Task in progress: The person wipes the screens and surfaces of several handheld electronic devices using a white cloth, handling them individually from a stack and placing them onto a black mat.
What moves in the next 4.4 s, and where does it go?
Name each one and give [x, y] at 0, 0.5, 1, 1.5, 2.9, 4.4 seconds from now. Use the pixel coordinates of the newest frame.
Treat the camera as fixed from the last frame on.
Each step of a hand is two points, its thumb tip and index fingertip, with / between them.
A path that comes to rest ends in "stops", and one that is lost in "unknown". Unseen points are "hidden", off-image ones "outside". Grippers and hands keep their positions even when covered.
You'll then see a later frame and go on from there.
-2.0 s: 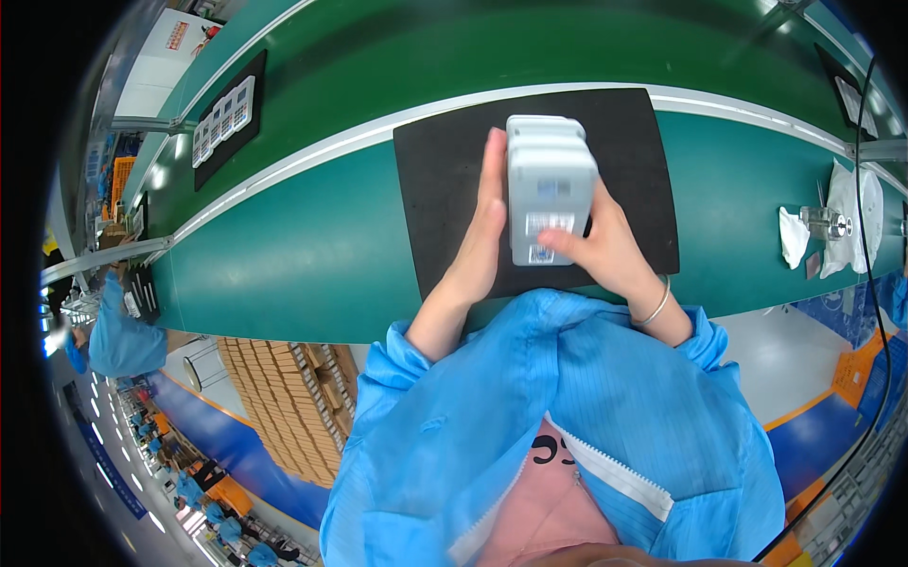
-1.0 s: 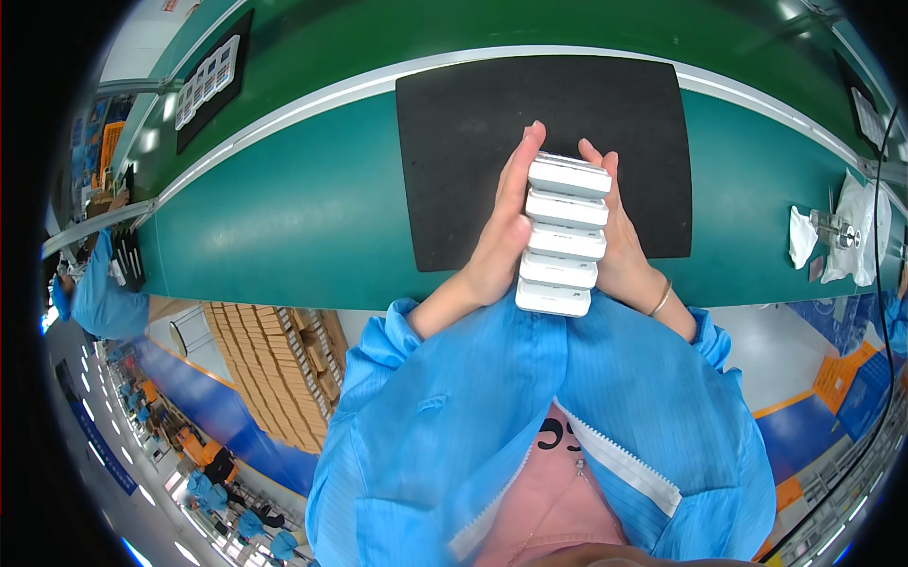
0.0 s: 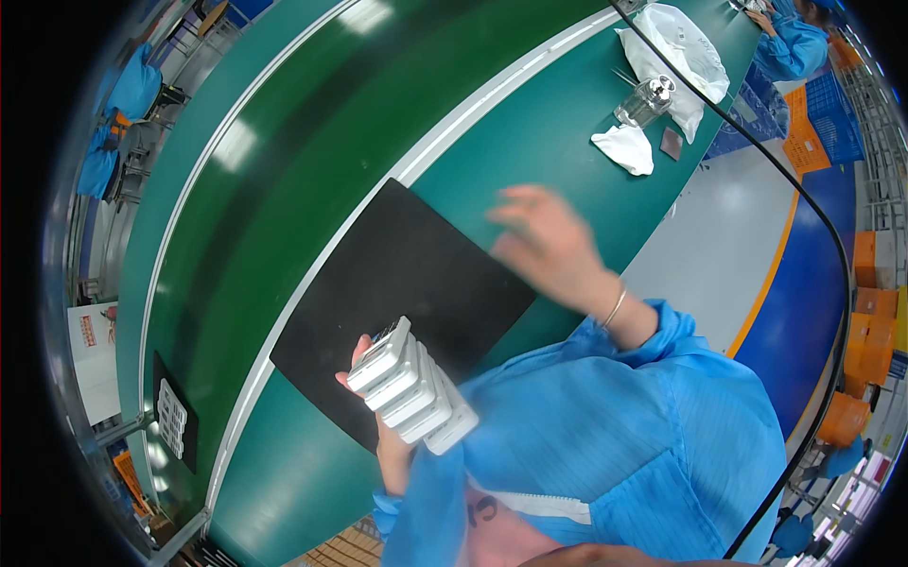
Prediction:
set of five white card terminals: [410, 387] [386, 375] [389, 375] [428, 342] [442, 348] [435, 371]
white cloth: [626, 149] [682, 148] [669, 95] [673, 116] [432, 361] [506, 152]
left hand: [339, 379]/[367, 335] [403, 381]/[396, 350] [418, 377]/[396, 349] [455, 362]/[368, 320] [468, 364]/[384, 321] [452, 384]/[369, 334]
right hand: [524, 247]/[516, 214] [695, 138]/[685, 132] [682, 94]/[679, 84] [667, 82]/[668, 69] [453, 365]/[395, 368] [505, 161]/[484, 122]

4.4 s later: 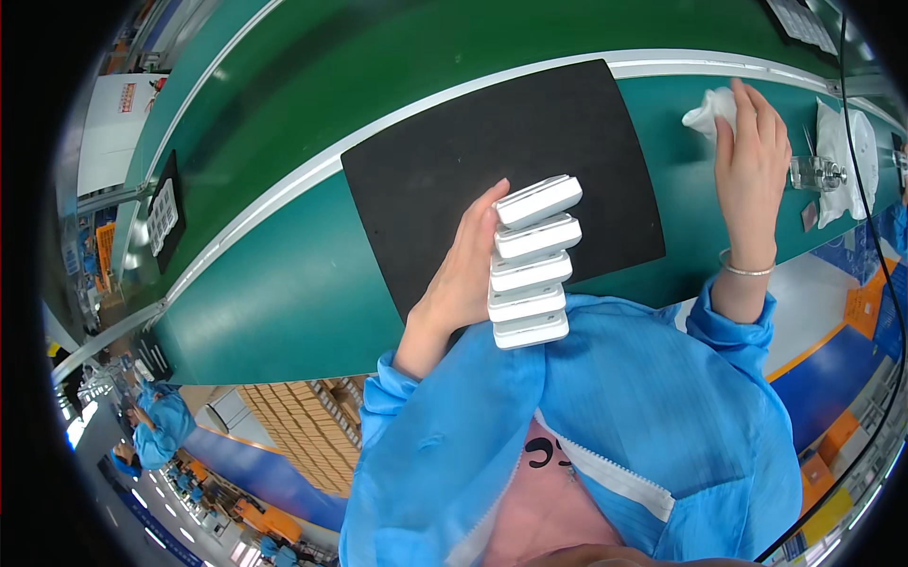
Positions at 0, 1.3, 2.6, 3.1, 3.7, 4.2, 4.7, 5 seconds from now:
set of five white card terminals: [532, 262] [410, 244] [500, 219] [505, 212] [504, 212] [500, 211] [373, 223] [275, 215]
white cloth: [711, 115] [754, 138] stops
black mat: [504, 184] [504, 184] [504, 184] [504, 184] [504, 184] [504, 184] [414, 207] [307, 198]
left hand: [531, 285]/[491, 186] [404, 268]/[390, 182] [491, 263]/[420, 188] [427, 281]/[398, 176] [465, 277]/[461, 175] [382, 267]/[365, 231] [435, 294]/[423, 282] [361, 258]/[325, 244]
right hand: [716, 122]/[724, 81] [511, 277]/[509, 159] [562, 264]/[543, 143] [612, 250]/[610, 139] [581, 251]/[560, 140] [672, 210]/[661, 172] [559, 226]/[540, 178] [461, 250]/[425, 227]

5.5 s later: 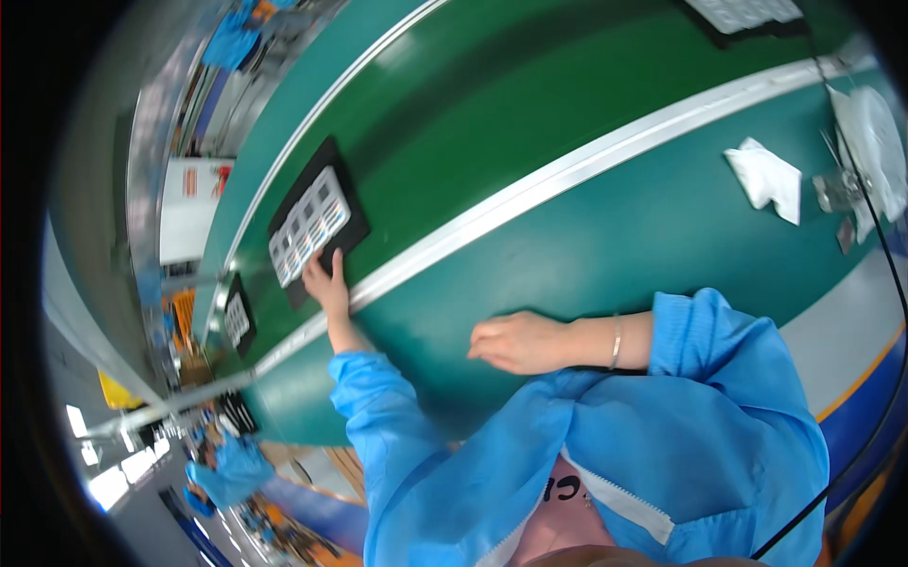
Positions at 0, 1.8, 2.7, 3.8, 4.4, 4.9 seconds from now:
set of five white card terminals: [309, 225] [272, 293] stops
black mat: [318, 223] [284, 284] stops
black mat with chipped edge: [742, 17] [536, 244] [525, 291] [550, 280] stops
set of five white card terminals: [743, 10] [547, 269] [515, 323] [563, 302] [544, 307] [524, 322]
left hand: [337, 253]/[319, 250] [400, 247]/[391, 239] [554, 373]/[470, 329] [543, 370]/[461, 337] [459, 418]/[443, 338] [451, 399]/[432, 334]
right hand: [489, 355]/[475, 352] [529, 376]/[524, 364] [645, 299]/[650, 247] [666, 316]/[697, 228] [712, 192]/[719, 211] [693, 195]/[686, 168]

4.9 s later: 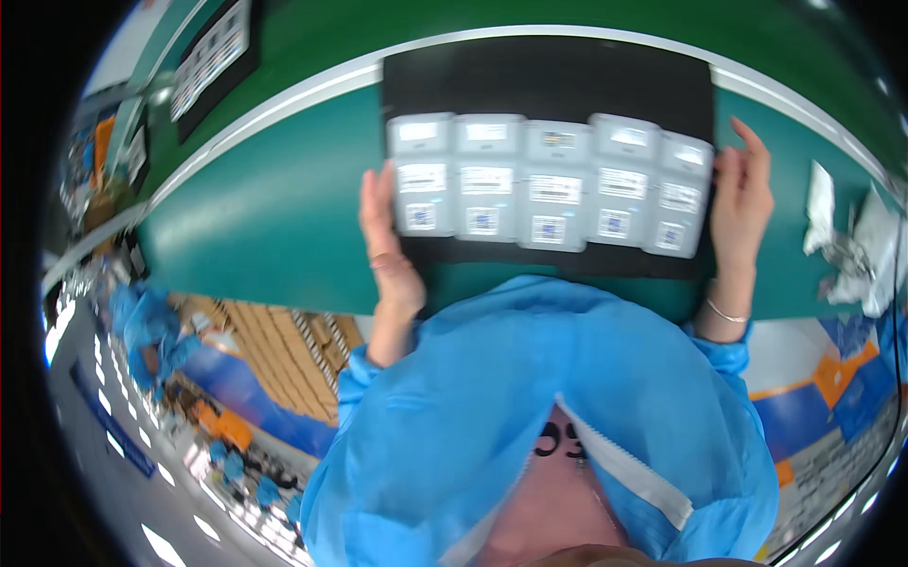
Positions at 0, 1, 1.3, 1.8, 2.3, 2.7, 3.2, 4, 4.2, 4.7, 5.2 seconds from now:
set of five white card terminals: [555, 186] [556, 172] [558, 172] [563, 172] [567, 181] [562, 237] [567, 237] [542, 176] [545, 176] [554, 178] [474, 180]
left hand: [371, 265]/[364, 173] [520, 242]/[503, 146] [525, 242]/[498, 134] [590, 261]/[564, 151] [536, 219]/[521, 111] [507, 263]/[544, 135] [516, 243]/[553, 121] [417, 118]/[479, 69] [419, 118]/[484, 68] [430, 140]/[491, 63] [446, 239]/[416, 127]
right hand: [728, 152]/[734, 125] [596, 237]/[601, 166] [601, 241]/[620, 164] [578, 217]/[623, 111] [536, 242]/[602, 124] [541, 248]/[638, 160] [552, 226]/[632, 145] [560, 242]/[600, 132] [562, 238]/[603, 133] [578, 245]/[626, 131] [555, 223]/[564, 95]

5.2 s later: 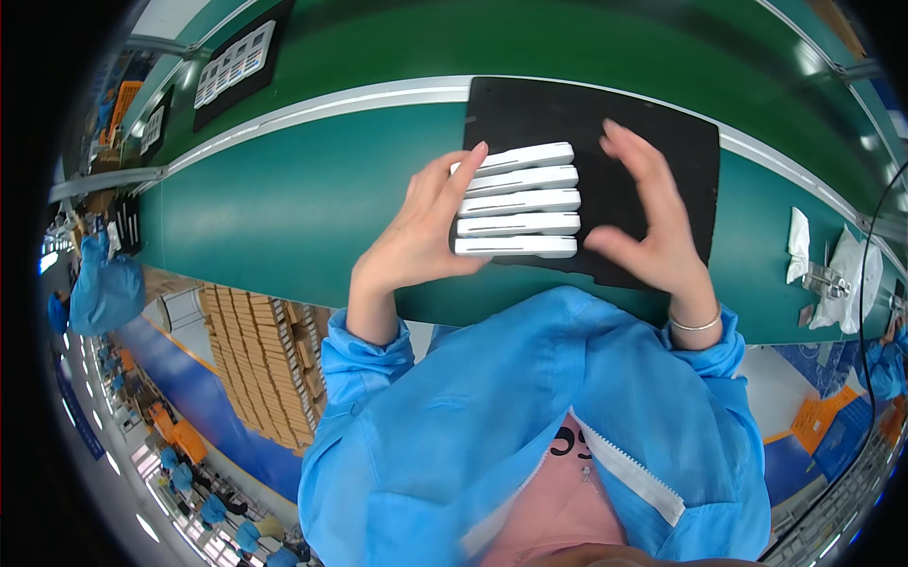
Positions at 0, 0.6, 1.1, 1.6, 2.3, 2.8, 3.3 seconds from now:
set of five white card terminals: [516, 201] [561, 180] [579, 186] [601, 194] [602, 196] [599, 202] [591, 206]
left hand: [478, 254]/[478, 145] [563, 262]/[514, 169] [556, 257]/[533, 186] [542, 246]/[563, 126] [541, 256]/[594, 144] [522, 252]/[584, 157] [498, 285]/[462, 210]
right hand: [587, 240]/[610, 135] [551, 272]/[633, 162] [594, 266]/[638, 160] [607, 267]/[650, 150] [573, 262]/[606, 151] [586, 262]/[607, 158] [699, 273]/[699, 229]

